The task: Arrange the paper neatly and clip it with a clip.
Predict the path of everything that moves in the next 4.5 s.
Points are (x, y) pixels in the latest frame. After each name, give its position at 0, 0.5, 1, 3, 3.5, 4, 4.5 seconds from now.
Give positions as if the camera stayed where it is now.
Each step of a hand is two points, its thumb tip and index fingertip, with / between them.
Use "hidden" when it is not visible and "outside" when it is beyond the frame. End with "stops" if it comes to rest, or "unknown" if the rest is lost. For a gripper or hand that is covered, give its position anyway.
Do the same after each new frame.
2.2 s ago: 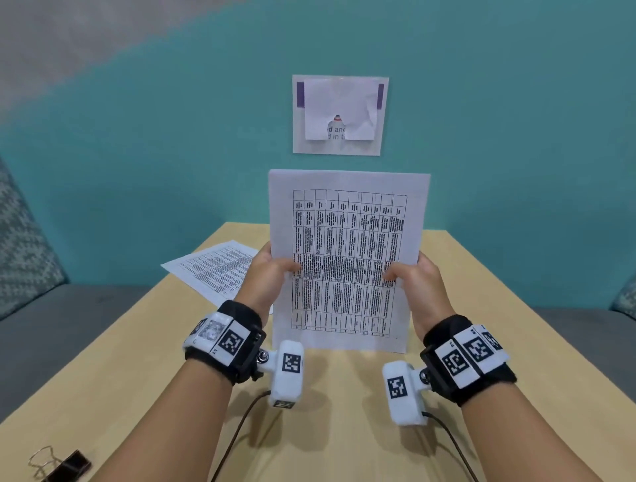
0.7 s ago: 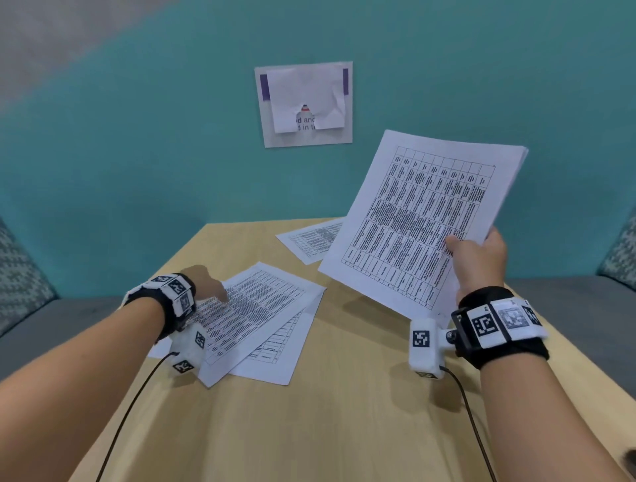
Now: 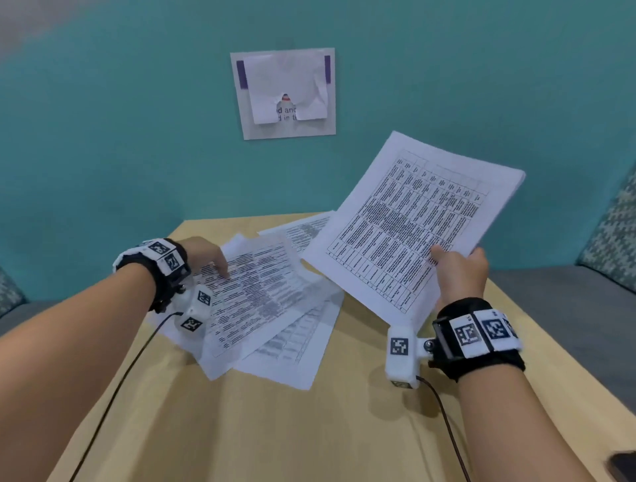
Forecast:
stack of printed papers: (409, 227) (404, 237) (412, 238) (367, 277) (338, 287) (305, 298) (301, 308)
loose printed sheets: (260, 303) (309, 296) (308, 290) (166, 220) (294, 302) (270, 297) (269, 319)
left hand: (225, 281)/(212, 273) (312, 247)/(302, 250) (286, 277)/(268, 267) (133, 258)/(108, 255) (239, 301)/(235, 293) (239, 327)/(227, 320) (237, 338)/(230, 331)
right hand: (433, 247)/(460, 238) (432, 257)/(444, 243) (437, 259)/(452, 245) (396, 286)/(397, 268) unknown

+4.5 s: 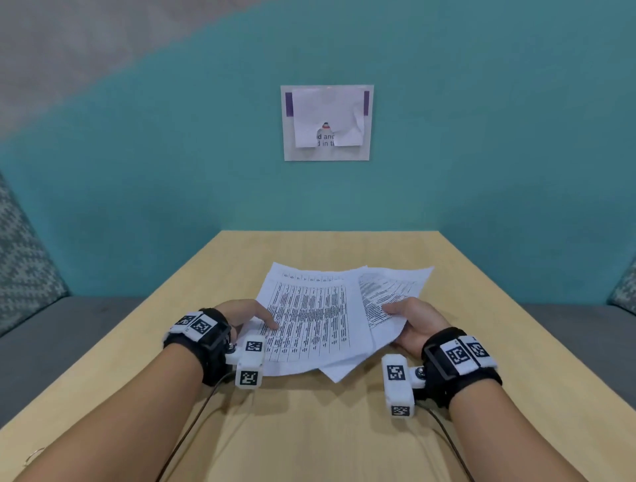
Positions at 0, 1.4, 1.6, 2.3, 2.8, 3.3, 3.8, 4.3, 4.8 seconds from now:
stack of printed papers: (336, 316) (328, 243) (323, 245) (344, 207) (338, 251) (341, 263) (342, 269) (351, 258) (315, 219)
left hand: (277, 338)/(267, 332) (291, 264)/(289, 249) (285, 265)/(282, 252) (231, 195)/(260, 205) (279, 274)/(274, 261) (254, 238)/(252, 247) (255, 272)/(250, 258) (254, 267)/(245, 243) (284, 241)/(272, 219)
right hand: (381, 315)/(373, 305) (381, 272)/(378, 261) (380, 266)/(382, 259) (389, 251)/(382, 248) (391, 260)/(393, 252) (394, 268)/(395, 257) (395, 268)/(393, 258) (400, 261)/(400, 250) (359, 254)/(363, 242)

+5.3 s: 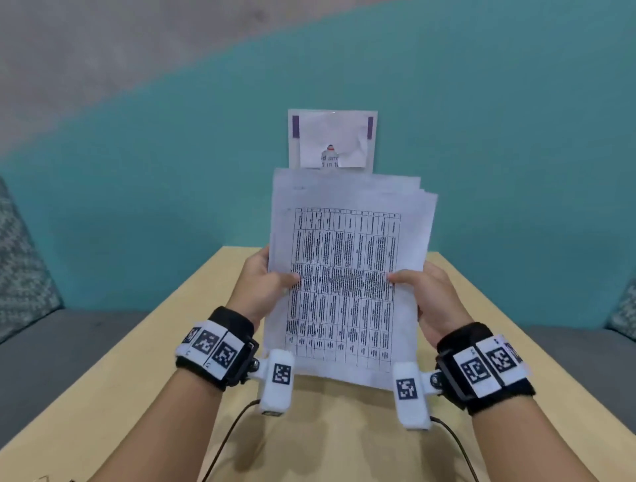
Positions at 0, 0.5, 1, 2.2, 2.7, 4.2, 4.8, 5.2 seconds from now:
stack of printed papers: (345, 280) (352, 278) (351, 274) (343, 282) (326, 232) (345, 300) (372, 231) (312, 227)
left hand: (297, 277)/(296, 253) (305, 266)/(307, 246) (302, 261)/(301, 240) (299, 277)/(298, 254) (293, 263)/(285, 249) (284, 300)/(288, 278) (311, 242)/(299, 255) (284, 237)/(270, 229)
right hand: (391, 278)/(386, 261) (399, 273)/(399, 250) (402, 267)/(401, 245) (390, 283)/(395, 270) (372, 259)/(372, 248) (403, 302)/(396, 280) (405, 275)/(409, 271) (378, 267)/(402, 264)

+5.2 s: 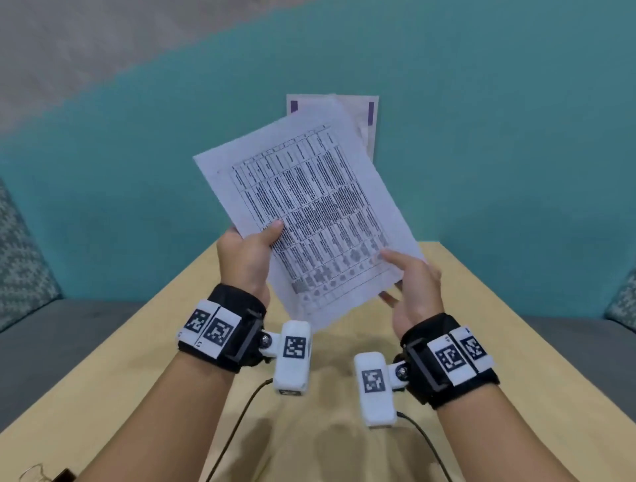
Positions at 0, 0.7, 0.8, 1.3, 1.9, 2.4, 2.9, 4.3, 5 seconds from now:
stack of printed papers: (310, 214) (347, 274) (348, 275) (346, 274) (298, 277) (260, 307) (265, 314) (239, 330) (250, 335)
black binder clip: (63, 476) (63, 476) (63, 476) (63, 476) (63, 476) (63, 476) (107, 352) (193, 219) (210, 226)
left hand: (281, 224)/(267, 216) (308, 267)/(305, 244) (306, 266)/(305, 244) (308, 283)/(307, 258) (175, 318)/(177, 310) (44, 473)/outside (81, 351)/(24, 339) (171, 215)/(126, 150) (216, 289)/(187, 258)
right hand: (378, 255)/(403, 252) (388, 264)/(388, 242) (389, 270)/(388, 246) (376, 277)/(381, 255) (333, 267)/(349, 261) (293, 298)/(297, 280) (301, 304)/(306, 286) (289, 306)/(287, 289) (294, 306)/(295, 284)

